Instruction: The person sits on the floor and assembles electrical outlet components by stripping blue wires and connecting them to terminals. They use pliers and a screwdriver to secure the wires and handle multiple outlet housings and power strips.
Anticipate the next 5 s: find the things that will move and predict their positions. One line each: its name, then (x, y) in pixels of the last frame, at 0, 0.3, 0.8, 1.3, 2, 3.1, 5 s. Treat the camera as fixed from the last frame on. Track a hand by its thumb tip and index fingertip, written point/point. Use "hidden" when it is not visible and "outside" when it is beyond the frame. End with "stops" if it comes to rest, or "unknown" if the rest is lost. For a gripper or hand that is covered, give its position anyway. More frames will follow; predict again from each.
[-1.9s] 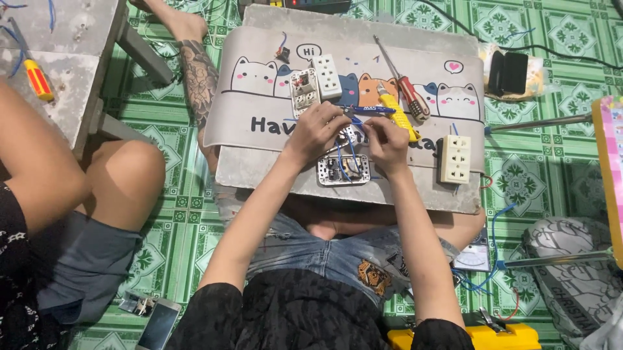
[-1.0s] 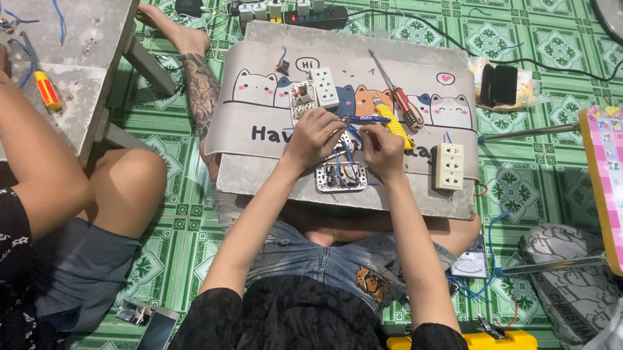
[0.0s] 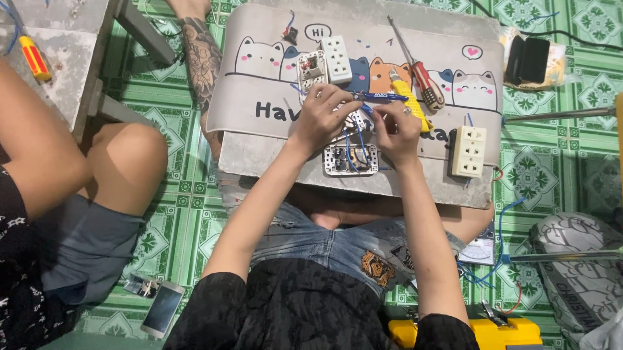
cream three-socket outlet cover: (471, 151) (471, 151) (452, 151) (436, 151) (436, 151) (454, 145) (460, 151)
black outlet base with brass contacts: (453, 151) (453, 151) (438, 153) (424, 155) (421, 154) (421, 164) (421, 164)
white outlet frame with black modules: (350, 159) (350, 159) (350, 159) (350, 159) (358, 160) (332, 147) (340, 152)
white outlet frame with blue wires: (352, 124) (352, 124) (352, 124) (352, 124) (352, 124) (326, 110) (320, 114)
blue wire piece: (333, 99) (332, 100) (322, 98) (321, 103) (308, 129) (340, 133) (292, 128)
left hand: (351, 100)/(359, 103) (346, 99)/(359, 104) (352, 99)/(359, 99) (359, 100)/(357, 101) (363, 187)/(373, 149) (373, 162)/(378, 135) (331, 132)/(337, 123)
right hand: (375, 111)/(375, 109) (374, 111)/(374, 113) (438, 124)/(449, 111) (422, 170)/(451, 147) (419, 168)/(446, 149) (442, 162)/(460, 142) unknown

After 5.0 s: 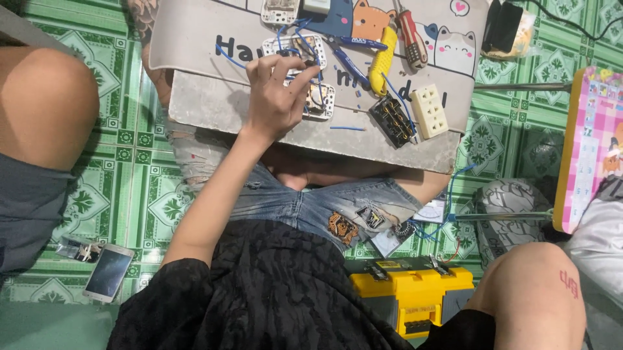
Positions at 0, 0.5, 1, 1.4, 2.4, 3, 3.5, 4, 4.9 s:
blue wire piece: (261, 67) (261, 66) (279, 63) (306, 63) (313, 63) (304, 67) stops
left hand: (309, 78)/(318, 67) (309, 74)/(318, 65) (313, 75)/(329, 60) (337, 70)/(346, 65) (338, 63)/(345, 64) (343, 66)/(344, 64) (340, 66)/(342, 66) (341, 63)/(343, 61) (345, 70)/(341, 71)

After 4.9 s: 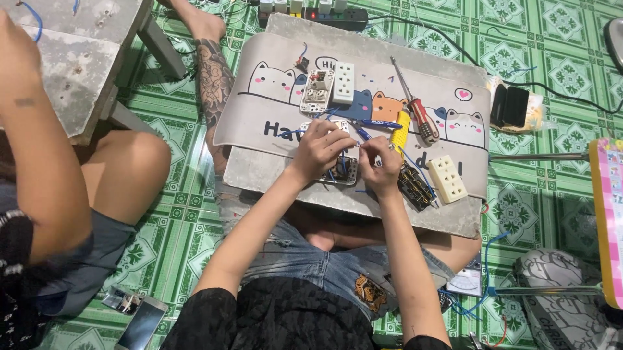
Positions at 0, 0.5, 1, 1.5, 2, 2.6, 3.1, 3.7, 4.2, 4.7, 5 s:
white outlet frame with black modules: (338, 170) (338, 170) (338, 170) (338, 170) (320, 165) (289, 158) stops
blue-handled cutting pliers: (366, 127) (366, 127) (366, 127) (366, 127) (366, 127) (366, 127) (366, 127) (366, 127) (366, 127) (371, 140) (386, 135)
blue wire piece: (326, 139) (326, 141) (313, 136) (319, 150) (307, 168) (280, 165) (288, 176) (318, 200) (320, 192) stops
left hand: (355, 142)/(353, 143) (354, 139)/(354, 138) (348, 132)/(351, 130) (345, 145)/(352, 145) (347, 178)/(343, 182) (320, 178)/(318, 178) (311, 168)/(315, 168) (342, 194)/(342, 194) (353, 190)/(349, 187) stops
right hand: (360, 148)/(360, 146) (361, 147)/(365, 138) (471, 145)/(469, 139) (518, 157)/(517, 151) (446, 189)/(461, 179) (441, 160)/(439, 158) (373, 169)/(370, 167) (354, 162)/(356, 164) (377, 154)/(385, 147) (372, 164)/(384, 152) (385, 149)/(398, 137)

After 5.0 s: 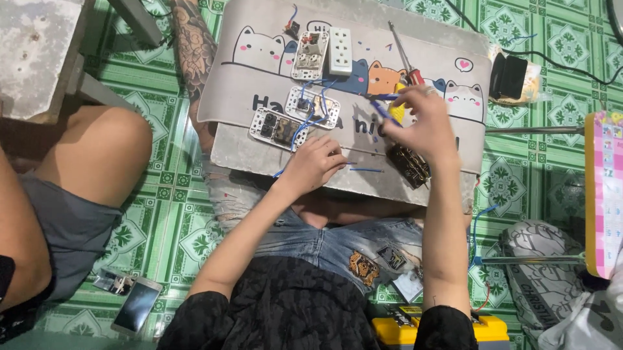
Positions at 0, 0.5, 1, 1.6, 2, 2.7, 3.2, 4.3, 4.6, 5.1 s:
blue-handled cutting pliers: (384, 105) (379, 110) (387, 113) (368, 155) (364, 156) (365, 155) (369, 151) (366, 155) (371, 154) (370, 102)
blue wire piece: (312, 165) (312, 166) (314, 166) (313, 170) (312, 170) (313, 171) (316, 170) (314, 171) (314, 170) (331, 150)
left hand: (346, 163)/(341, 162) (346, 162)/(340, 162) (345, 163)/(339, 162) (344, 167)/(341, 165) (344, 167)/(341, 165) (344, 168)/(340, 166) (345, 166)/(341, 165) (348, 164)/(345, 164) (350, 163)/(346, 163) (353, 147)/(352, 141)
right hand: (382, 120)/(396, 107) (373, 103)/(389, 84) (395, 116)/(396, 110) (380, 150)/(377, 138) (376, 151)/(372, 139) (376, 152)/(372, 138) (366, 156)/(370, 153) (370, 163)/(370, 162) (376, 159)/(378, 159) (378, 113)/(362, 106)

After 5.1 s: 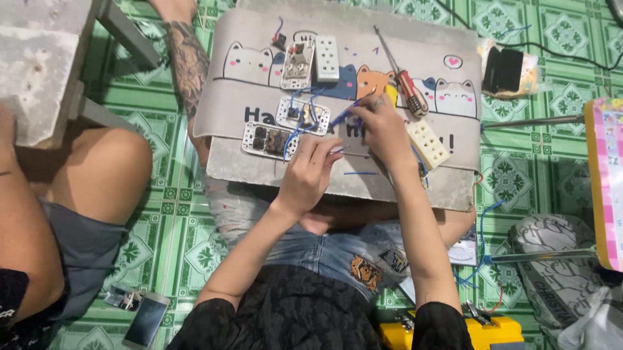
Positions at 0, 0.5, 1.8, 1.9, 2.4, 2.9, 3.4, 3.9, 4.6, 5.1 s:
blue wire piece: (321, 154) (335, 127) (334, 131) (335, 131) (334, 126) (337, 125) (333, 130) stops
left hand: (343, 149)/(341, 144) (350, 115)/(358, 114) (360, 129)/(358, 127) (359, 129)/(359, 126) (354, 123)/(354, 121) (354, 122)/(356, 121) (356, 127)/(358, 129) (356, 126)/(358, 125) (356, 132)/(360, 131) (358, 131)/(357, 128)
right hand: (368, 115)/(352, 109) (361, 123)/(361, 117) (369, 126)/(368, 128) (369, 126)/(367, 126) (383, 120)/(373, 115) (371, 124)/(368, 118) (370, 126)/(366, 129) (369, 130)/(364, 128) (367, 134)/(362, 135) (370, 132)/(365, 128)

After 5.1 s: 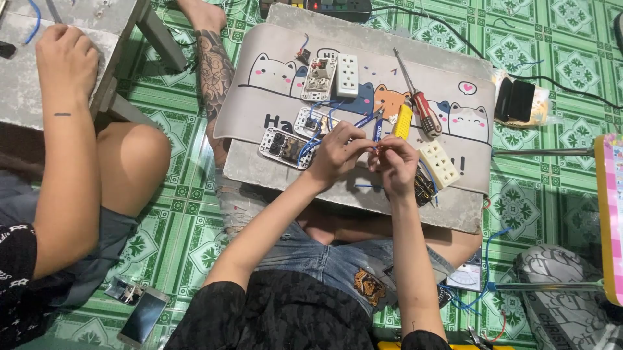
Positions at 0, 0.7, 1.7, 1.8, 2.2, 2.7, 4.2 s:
blue wire piece: (350, 146) (350, 144) (350, 144) (350, 143) (369, 145) (372, 146) hidden
left hand: (375, 145)/(375, 143) (375, 146)/(373, 144) (375, 142)/(372, 141) (376, 141)/(372, 141) (376, 145)/(385, 140) (387, 155)/(399, 144) (396, 135)/(404, 132)
right hand: (387, 149)/(381, 144) (380, 150)/(377, 145) (378, 144)/(377, 142) (379, 143)/(376, 141) (398, 146)/(400, 146) (405, 141)/(407, 141) unknown

